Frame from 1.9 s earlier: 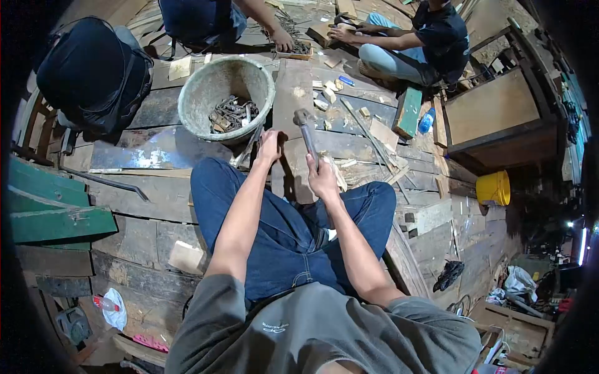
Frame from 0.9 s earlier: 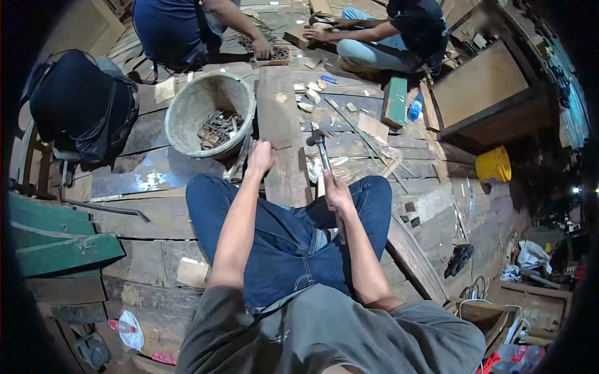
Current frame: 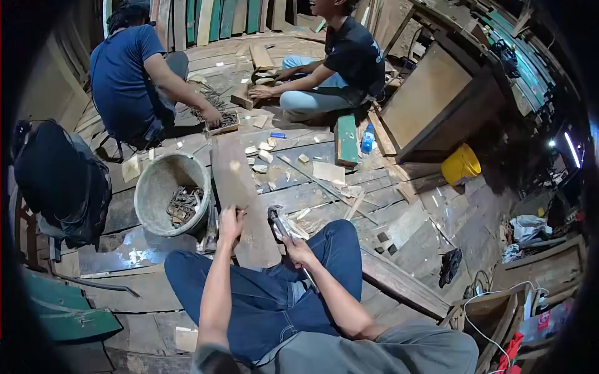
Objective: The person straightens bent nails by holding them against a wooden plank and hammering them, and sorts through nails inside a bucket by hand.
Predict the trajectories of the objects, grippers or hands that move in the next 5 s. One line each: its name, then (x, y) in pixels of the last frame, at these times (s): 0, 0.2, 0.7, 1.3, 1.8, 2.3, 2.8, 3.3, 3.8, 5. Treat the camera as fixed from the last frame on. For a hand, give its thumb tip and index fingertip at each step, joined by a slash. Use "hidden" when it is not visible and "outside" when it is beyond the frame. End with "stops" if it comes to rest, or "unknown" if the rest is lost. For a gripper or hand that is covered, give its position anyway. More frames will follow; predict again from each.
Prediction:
long rusty nail: (242, 209) (238, 202) (231, 193) (229, 187) (228, 186) (239, 191) (247, 190) (247, 196) (255, 204) (242, 188)
left hand: (242, 212)/(239, 208) (240, 201)/(238, 200) (228, 193)/(230, 191) (224, 187)/(227, 184) (225, 187)/(231, 181) (237, 186)/(242, 185) (246, 191)/(250, 193) (244, 196)/(250, 196) (253, 203)/(257, 202) (240, 189)/(243, 188)

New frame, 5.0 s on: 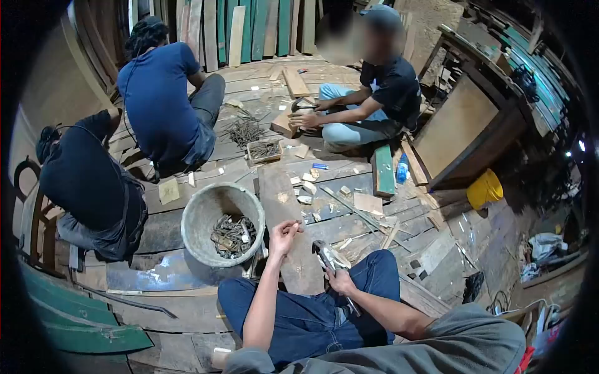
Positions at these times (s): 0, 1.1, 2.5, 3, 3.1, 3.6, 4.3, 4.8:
long rusty nail: (299, 224) (302, 223) (293, 220) (294, 218) (294, 217) (300, 222) (295, 253) (294, 256)
left hand: (298, 225)/(299, 224) (303, 224)/(307, 227) (287, 211)/(292, 212) (285, 210)/(290, 209) (284, 210)/(290, 210) (293, 216)/(297, 215) (289, 248)/(284, 247) (287, 257)/(287, 251)

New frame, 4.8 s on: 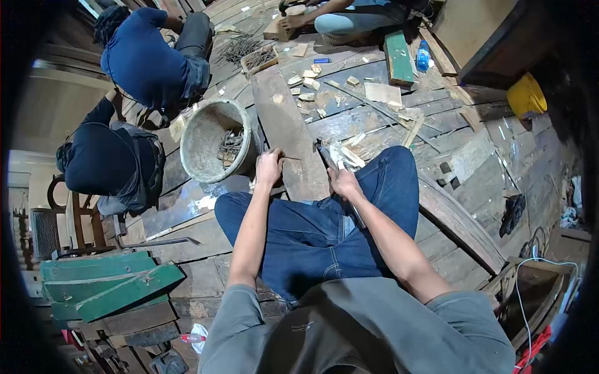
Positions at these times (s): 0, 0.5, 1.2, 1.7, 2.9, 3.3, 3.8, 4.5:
claw hammer: (334, 169) (334, 168) (334, 170) (334, 170) (307, 167) (305, 167) (304, 164) (305, 160)
right hand: (330, 170)/(338, 174) (329, 169)/(339, 177) (329, 168)/(339, 183) (328, 168)/(339, 186) (306, 172)/(320, 181) (303, 172)/(317, 179) (302, 173)/(315, 179) (301, 166)/(314, 172)

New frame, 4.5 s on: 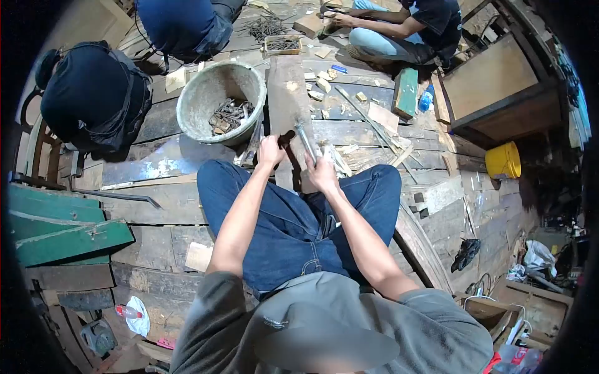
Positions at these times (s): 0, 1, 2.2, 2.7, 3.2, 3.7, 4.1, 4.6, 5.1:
claw hammer: (310, 151) (328, 153) (330, 171) (330, 169) (329, 167) (317, 150) (317, 155) (319, 145) (322, 163)
long rusty nail: (285, 142) (294, 140) (296, 115) (291, 124) (293, 136) (295, 147) stops
left hand: (281, 144)/(279, 139) (284, 144)/(283, 142) (293, 127)/(292, 126) (291, 128)/(293, 124) (290, 138)/(288, 140) (289, 145)/(287, 147) (288, 147)/(287, 146) (287, 147)/(286, 147) (290, 141)/(284, 144)
right hand: (306, 154)/(313, 164) (325, 156)/(328, 162) (324, 167)/(328, 186) (324, 165)/(328, 182) (327, 166)/(329, 181) (319, 155)/(325, 167) (318, 158)/(323, 168) (319, 153)/(325, 163) (321, 165)/(325, 181)

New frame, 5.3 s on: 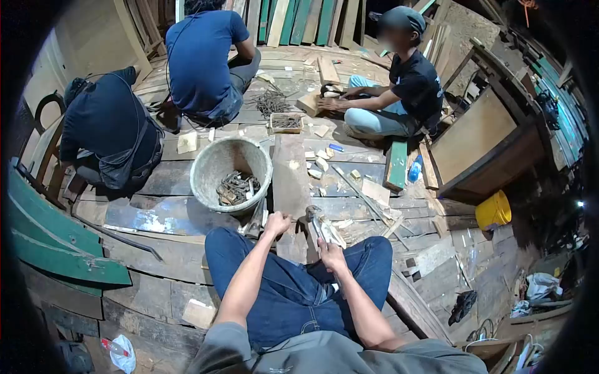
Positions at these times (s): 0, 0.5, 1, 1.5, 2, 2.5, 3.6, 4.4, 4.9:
right hand: (319, 238)/(323, 253) (318, 239)/(323, 256) (320, 239)/(322, 253) (318, 239)/(321, 253) (320, 239)/(322, 255) (319, 239)/(322, 255) (319, 239)/(322, 253) (320, 239)/(322, 255) (324, 251)/(330, 256)

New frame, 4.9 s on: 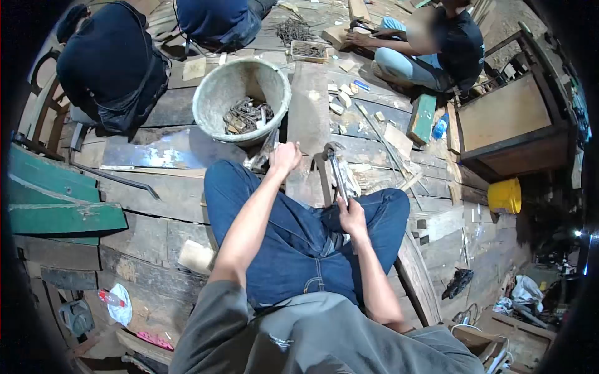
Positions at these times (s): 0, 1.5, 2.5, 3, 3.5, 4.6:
claw hammer: (340, 180) (345, 180) (331, 172) (330, 171) (328, 178) (329, 177)
left hand: (298, 144)/(291, 153) (298, 152)/(294, 154) (295, 153)/(290, 156) stops

